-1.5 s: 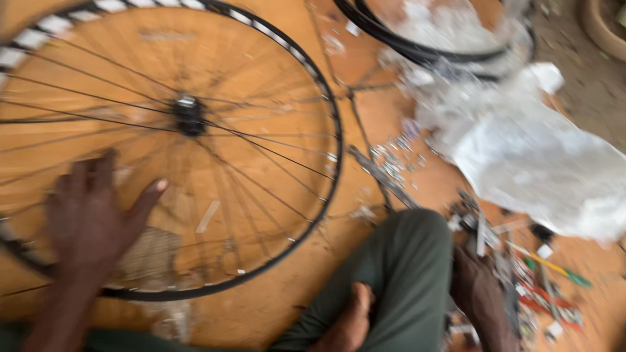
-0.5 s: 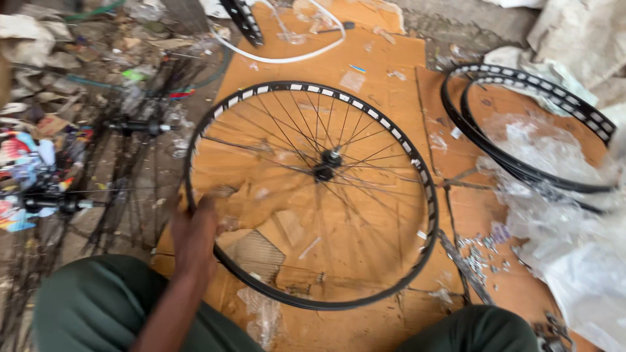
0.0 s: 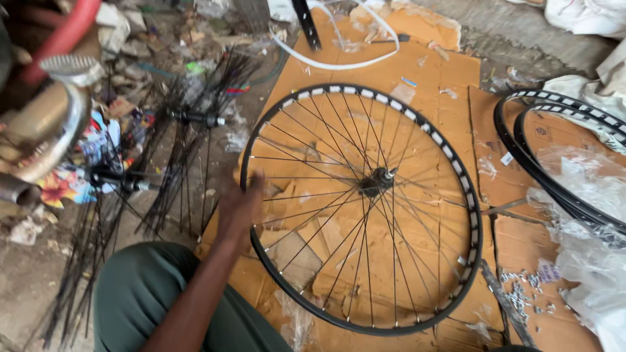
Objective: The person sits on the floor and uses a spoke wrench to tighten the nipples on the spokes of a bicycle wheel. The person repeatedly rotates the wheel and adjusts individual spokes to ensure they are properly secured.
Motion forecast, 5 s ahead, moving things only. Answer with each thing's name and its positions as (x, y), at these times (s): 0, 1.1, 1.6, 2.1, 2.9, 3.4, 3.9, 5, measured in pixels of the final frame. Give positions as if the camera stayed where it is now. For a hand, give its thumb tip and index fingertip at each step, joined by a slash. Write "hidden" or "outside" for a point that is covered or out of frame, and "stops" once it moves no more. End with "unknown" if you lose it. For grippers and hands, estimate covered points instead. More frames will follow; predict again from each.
round silver spoke wrench: hidden (375, 213) (365, 221) (346, 201) (338, 186) (338, 192) (341, 193) (303, 167)
left hand: (258, 170)/(231, 155) (272, 156)/(269, 138) (257, 150)/(257, 170) (259, 150)/(259, 167) (260, 152)/(265, 152) (258, 151)/(263, 153) (264, 155)/(265, 155) (261, 153)/(259, 170)
right hand: (553, 327)/(565, 322) (364, 230)/(382, 198) (355, 236)/(366, 209) (332, 218)/(345, 191) (329, 205)/(340, 174) (327, 208)/(340, 180) (326, 207)/(340, 183) (299, 178)/(309, 169)

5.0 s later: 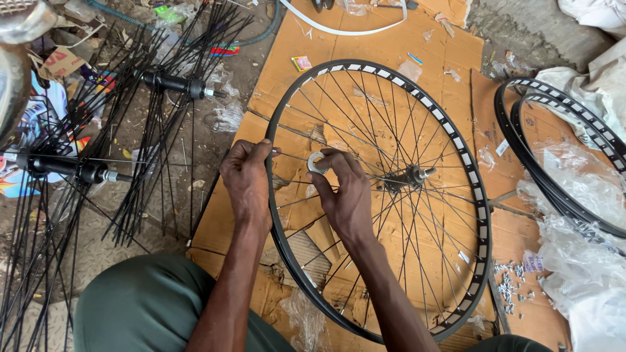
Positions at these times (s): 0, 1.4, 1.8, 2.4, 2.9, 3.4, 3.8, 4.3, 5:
round silver spoke wrench: (317, 162) (284, 154) (286, 151) (286, 153) (285, 151) (287, 153) (284, 154) (288, 143) (291, 138)
left hand: (264, 142)/(263, 163) (253, 140)/(257, 163) (259, 140)/(263, 164) (262, 140)/(268, 158) (262, 138)/(262, 162) (263, 137)/(264, 161) (263, 137)/(267, 160) (262, 134)/(271, 144) (284, 146)/(277, 127)
right hand: (311, 174)/(323, 166) (280, 167)/(291, 151) (280, 163)/(289, 150) (283, 161)/(296, 146) (283, 166)/(293, 154) (288, 141)/(293, 147) (284, 159)/(298, 147) (285, 150)/(294, 143) (288, 150)/(290, 137)

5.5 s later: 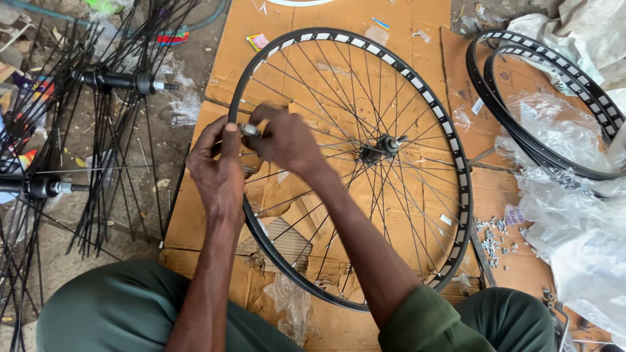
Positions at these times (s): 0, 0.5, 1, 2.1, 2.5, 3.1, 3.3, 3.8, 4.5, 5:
round silver spoke wrench: (248, 129) (251, 128) (251, 130) (251, 128) (251, 127) (252, 129) (247, 127) (250, 126) (253, 152) (252, 151)
left hand: (231, 128)/(232, 120) (220, 127)/(231, 123) (225, 124)/(234, 122) (225, 124)/(233, 124) (226, 125)/(235, 129) (226, 124)/(232, 124) (226, 125)/(234, 127) (226, 124)/(232, 130) (222, 124)/(228, 160) (220, 122)/(229, 156)
right hand: (247, 141)/(259, 128) (246, 143)/(251, 130) (252, 145)/(261, 133) (249, 138)/(256, 126) (248, 138)/(255, 126) (249, 144)/(258, 133) (249, 137)/(258, 121) (248, 141)/(260, 128) (258, 159)/(259, 137) (253, 158)/(264, 141)

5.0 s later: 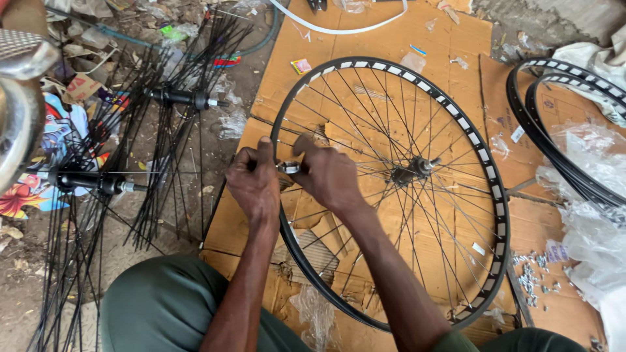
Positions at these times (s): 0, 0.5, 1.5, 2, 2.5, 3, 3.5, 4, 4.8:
round silver spoke wrench: (289, 167) (289, 168) (288, 167) (286, 154) (295, 153) (287, 151) stops
left hand: (263, 139)/(267, 171) (262, 140)/(266, 171) (262, 137)/(266, 172) (266, 134)/(270, 157) (262, 140)/(273, 156) stops
right hand: (289, 174)/(300, 158) (290, 175)/(296, 163) (293, 173)/(299, 160) (290, 165)/(298, 157) (293, 163)/(289, 144) (286, 162)/(294, 152) (287, 161)/(294, 150) (291, 162)/(298, 152) (285, 162)/(292, 150)

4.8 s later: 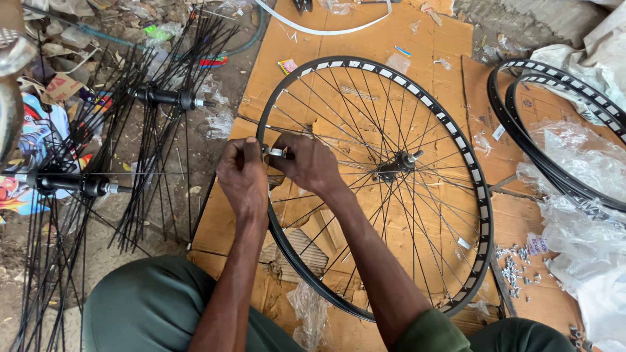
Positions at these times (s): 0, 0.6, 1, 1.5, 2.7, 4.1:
round silver spoke wrench: (276, 152) (298, 160) (276, 177) (276, 177) (278, 177) (274, 167)
left hand: (250, 139)/(259, 152) (245, 139)/(256, 167) (241, 138)/(253, 173) (242, 138)/(256, 171) (244, 140)/(255, 174) (249, 143)/(254, 168)
right hand: (273, 162)/(279, 151) (292, 179)/(294, 154) (281, 186)/(281, 165) (277, 185)/(288, 166) (277, 179)/(284, 172) (271, 181)/(278, 168)

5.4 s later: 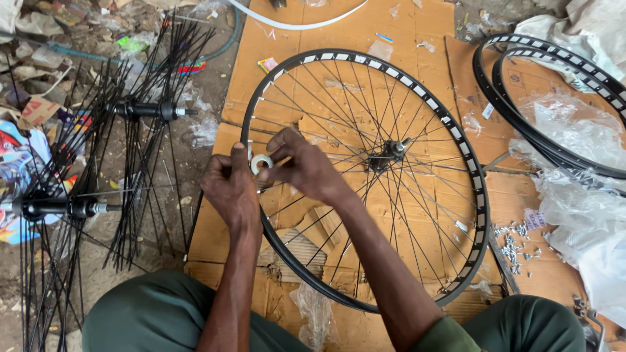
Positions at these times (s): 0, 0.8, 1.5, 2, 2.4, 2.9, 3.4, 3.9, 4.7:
round silver spoke wrench: (261, 164) (261, 163) (259, 162) (262, 185) (266, 184) (266, 184) (267, 185) (266, 184) (274, 153)
left hand: (236, 146)/(242, 171) (230, 145)/(238, 168) (230, 144)/(237, 163) (229, 142)/(245, 168) (230, 141)/(251, 173) (231, 141)/(255, 173) (232, 140)/(255, 172) (232, 139)/(253, 174) (234, 149)/(239, 159)
right hand: (260, 174)/(270, 160) (262, 176)/(264, 161) (262, 170)/(272, 158) (280, 196)/(257, 174) (264, 201)/(265, 177) (266, 192)/(271, 174) (268, 195)/(275, 175) (269, 192)/(274, 173) (272, 174)/(270, 144)

